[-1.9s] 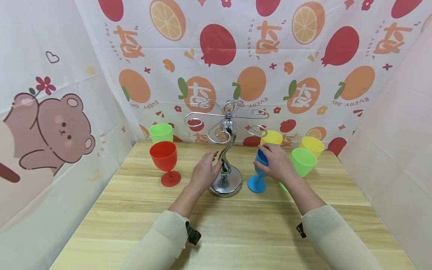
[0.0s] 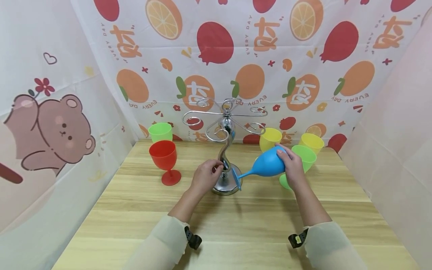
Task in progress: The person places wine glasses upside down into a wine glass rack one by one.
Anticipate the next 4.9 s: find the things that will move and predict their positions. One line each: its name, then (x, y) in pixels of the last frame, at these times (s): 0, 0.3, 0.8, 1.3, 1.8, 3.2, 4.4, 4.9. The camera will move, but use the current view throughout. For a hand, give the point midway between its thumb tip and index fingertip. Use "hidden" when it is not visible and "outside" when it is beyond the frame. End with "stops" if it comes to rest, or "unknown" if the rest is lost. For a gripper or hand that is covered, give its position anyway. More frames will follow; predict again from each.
blue plastic wine glass: (265, 166) (264, 166) (258, 169) (254, 170) (253, 169) (254, 169) (261, 162) (263, 157)
left hand: (212, 167) (215, 168) (224, 170) (234, 172) (239, 171) (241, 172) (246, 163) (249, 157)
right hand: (266, 147) (264, 148) (259, 152) (255, 155) (252, 157) (255, 160) (255, 159) (260, 154)

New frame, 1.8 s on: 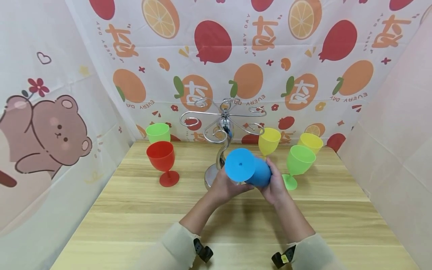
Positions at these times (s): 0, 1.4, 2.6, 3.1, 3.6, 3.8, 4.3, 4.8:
blue plastic wine glass: (252, 170) (253, 170) (260, 163) (262, 158) (263, 154) (262, 152) (257, 149) (255, 147)
left hand: (238, 172) (240, 173) (244, 164) (248, 158) (247, 154) (246, 152) (242, 150) (238, 148)
right hand: (251, 158) (254, 161) (254, 159) (258, 154) (260, 150) (258, 148) (254, 146) (250, 144)

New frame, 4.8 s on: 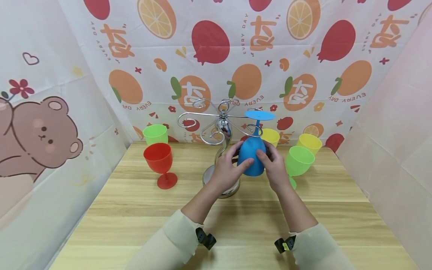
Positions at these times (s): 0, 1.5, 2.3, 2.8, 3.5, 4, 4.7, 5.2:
blue plastic wine glass: (253, 149) (245, 149) (246, 152) (250, 155) (251, 152) (250, 153) stops
left hand: (237, 150) (230, 150) (230, 155) (230, 155) (230, 154) (228, 155) stops
right hand: (248, 145) (239, 145) (240, 149) (243, 152) (246, 149) (244, 151) stops

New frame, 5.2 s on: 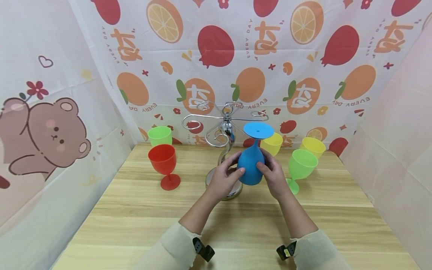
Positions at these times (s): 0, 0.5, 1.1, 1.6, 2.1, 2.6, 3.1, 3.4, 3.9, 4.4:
left hand: (232, 160) (231, 160) (231, 161) (231, 160) (231, 160) (225, 159) (216, 152) (214, 148) (216, 146) (217, 149)

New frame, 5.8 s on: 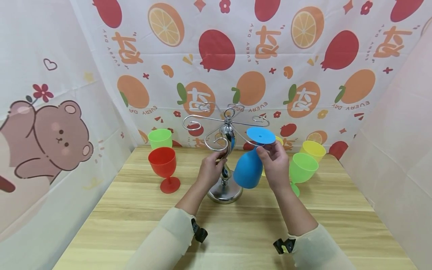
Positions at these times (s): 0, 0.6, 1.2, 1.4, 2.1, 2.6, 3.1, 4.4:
blue plastic wine glass: (251, 161) (253, 159) (255, 156) (255, 155) (256, 151) (256, 146) (255, 143) (252, 141)
right hand: (251, 142) (253, 142) (257, 139) (259, 138) (261, 132) (261, 125) (256, 121) (256, 119)

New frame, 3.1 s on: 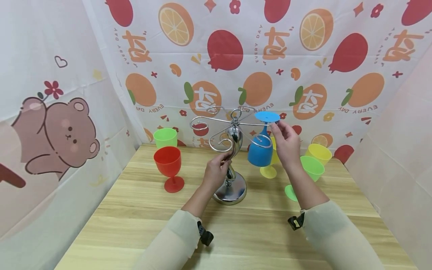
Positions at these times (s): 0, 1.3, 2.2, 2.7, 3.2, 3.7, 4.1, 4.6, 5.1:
right hand: (263, 122) (263, 120) (275, 143) (285, 156) (287, 160) stops

